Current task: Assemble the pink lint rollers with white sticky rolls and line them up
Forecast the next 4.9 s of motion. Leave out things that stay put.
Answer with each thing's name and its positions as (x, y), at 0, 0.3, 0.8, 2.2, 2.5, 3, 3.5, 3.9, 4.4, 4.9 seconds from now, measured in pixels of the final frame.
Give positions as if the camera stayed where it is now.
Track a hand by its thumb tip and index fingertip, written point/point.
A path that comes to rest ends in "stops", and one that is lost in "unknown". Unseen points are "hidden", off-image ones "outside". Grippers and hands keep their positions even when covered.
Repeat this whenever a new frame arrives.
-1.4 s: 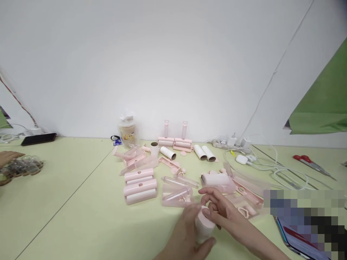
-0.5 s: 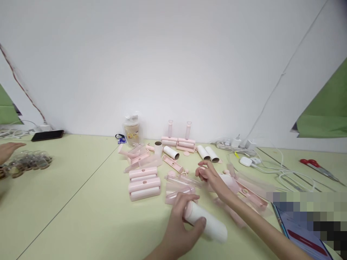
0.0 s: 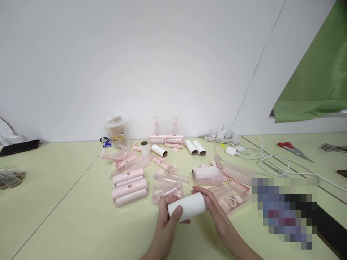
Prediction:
white sticky roll: (187, 207) (189, 207) (191, 213) (212, 189) (203, 207) (201, 215) (199, 214) (201, 234) outside outside
pink roller frame: (162, 163) (162, 163) (162, 163) (181, 193) (181, 208) (185, 217) (184, 215) (187, 214) (204, 236) (212, 238)
round pink end cap: (205, 201) (208, 204) (210, 211) hidden hidden hidden hidden hidden hidden hidden
left hand: (179, 204)/(177, 203) (180, 207)/(177, 203) (184, 216)/(179, 198) (177, 179)/(179, 186) (184, 190)/(184, 196) (181, 191)/(189, 199) (179, 191)/(193, 198) (205, 227)/(210, 216) outside outside
right hand: (206, 196)/(193, 189) (200, 206)/(195, 189) (195, 213)/(193, 197) (224, 179)/(211, 174) (209, 196)/(208, 186) (205, 199)/(201, 189) (205, 198)/(200, 188) (214, 209)/(204, 198) outside/(212, 237) outside/(221, 235)

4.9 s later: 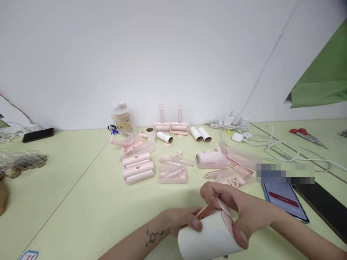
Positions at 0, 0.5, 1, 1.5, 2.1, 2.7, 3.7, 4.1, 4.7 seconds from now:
white sticky roll: (209, 238) (211, 229) (222, 249) (221, 256) (222, 256) (201, 213) (202, 229) (200, 224) (205, 188)
pink roller frame: (213, 208) (227, 224) (233, 238) (235, 246) (233, 247) (222, 213) (217, 228) (213, 221) (215, 180)
left hand: (207, 233)/(233, 230) (227, 248)/(217, 219) (220, 240)/(219, 232) (222, 248)/(223, 238) (220, 246)/(220, 239) (225, 235)/(213, 221) (219, 227)/(217, 208) (219, 215)/(214, 207) (166, 162)/(165, 154)
right hand: (248, 253)/(221, 206) (215, 247)/(225, 219) outside/(239, 249) outside/(251, 257) outside (232, 217)/(208, 192) (201, 186)/(199, 201) (205, 179)/(196, 191) (210, 180)/(199, 172)

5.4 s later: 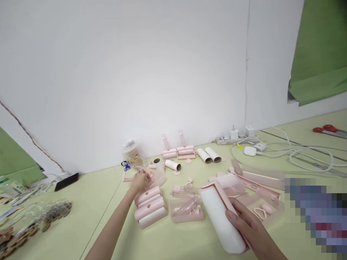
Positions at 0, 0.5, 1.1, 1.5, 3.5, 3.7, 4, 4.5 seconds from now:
white sticky roll: (222, 220) (231, 208) outside outside (156, 220) stops
pink roller frame: (230, 208) (243, 197) (232, 259) outside (153, 210) stops
translucent pink roller cover: (153, 180) (209, 248) outside outside (157, 225) stops
pink roller frame: (130, 178) (130, 178) (130, 178) (130, 178) (130, 178) (136, 177) (139, 172) (176, 220)
translucent pink roller cover: (140, 176) (140, 176) (140, 176) (140, 176) (140, 176) (142, 175) (142, 170) (182, 212)
left hand: (152, 177)/(151, 174) (198, 225)/(200, 229) outside/(213, 254) outside/(215, 252) (136, 176)/(134, 173) (139, 173)/(137, 170) (140, 169)/(137, 169) (180, 229)/(174, 217)
right hand: (223, 206)/(216, 204) (236, 201)/(225, 189) outside/(216, 249) outside/(214, 250) unknown

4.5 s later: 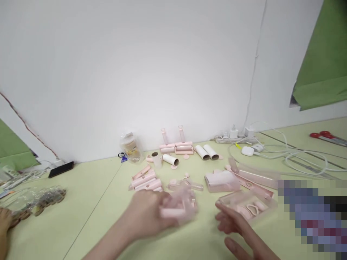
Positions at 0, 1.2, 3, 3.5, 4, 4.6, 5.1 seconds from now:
white sticky roll: (171, 160) (171, 160) (171, 160) (171, 160) (174, 158) (160, 193) (171, 205)
pink roller frame: (175, 212) (204, 220) (204, 202) stops
translucent pink roller cover: (179, 204) (210, 247) hidden hidden hidden (194, 234) (194, 234)
pink heart-shaped loop: hidden (208, 251) (187, 175) stops
round pink end cap: (174, 167) (174, 167) (174, 167) (174, 167) (174, 167) (175, 169) (173, 180)
left hand: (177, 220)/(171, 209) outside/(185, 220) unknown
right hand: (225, 237)/(217, 209) (206, 215)/(209, 225) (199, 153)/(197, 150) (184, 164)/(184, 161) (175, 158)/(176, 154) (169, 166)/(168, 163) (172, 177)/(169, 178)

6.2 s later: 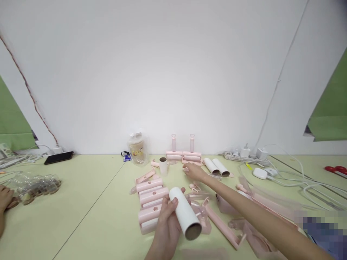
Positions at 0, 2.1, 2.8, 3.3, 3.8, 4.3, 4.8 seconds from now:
white sticky roll: (185, 213) (252, 213) (285, 210) (236, 233) (197, 251) (232, 257) outside
pink roller frame: (222, 225) (222, 225) (223, 227) outside outside outside outside
left hand: (178, 197)/(175, 192) (214, 211)/(224, 219) (214, 199)/(213, 201) (151, 219)/(140, 208) outside/(149, 257) (195, 230)/(187, 213) (207, 232)/(207, 229)
right hand: (182, 171)/(181, 167) (238, 228)/(265, 201) (270, 225)/(297, 192) unknown

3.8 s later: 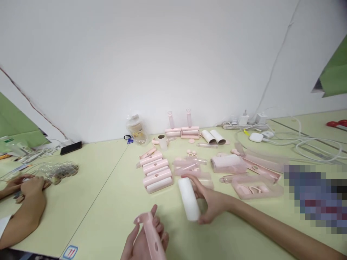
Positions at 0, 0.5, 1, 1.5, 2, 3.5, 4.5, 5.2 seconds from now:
white sticky roll: (189, 199) (215, 199) (216, 210) (219, 209) (217, 216) (213, 209) (227, 235) (206, 217)
pink roller frame: (152, 237) (192, 209) (198, 216) (201, 216) (203, 211) (215, 191) (236, 228) (208, 196)
left hand: (144, 223)/(152, 206) (185, 185)/(181, 175) (195, 185)/(198, 184) (194, 180)/(205, 184) (202, 187)/(201, 184) (229, 224)/(207, 187) (220, 249)/(228, 229) (220, 220)/(214, 202)
right hand: (200, 224)/(182, 176) (214, 227)/(220, 177) (225, 241)/(213, 183) (236, 237)/(214, 178) (223, 207)/(215, 196) (205, 190)/(208, 186) (246, 237)/(232, 232) (211, 189)/(203, 188)

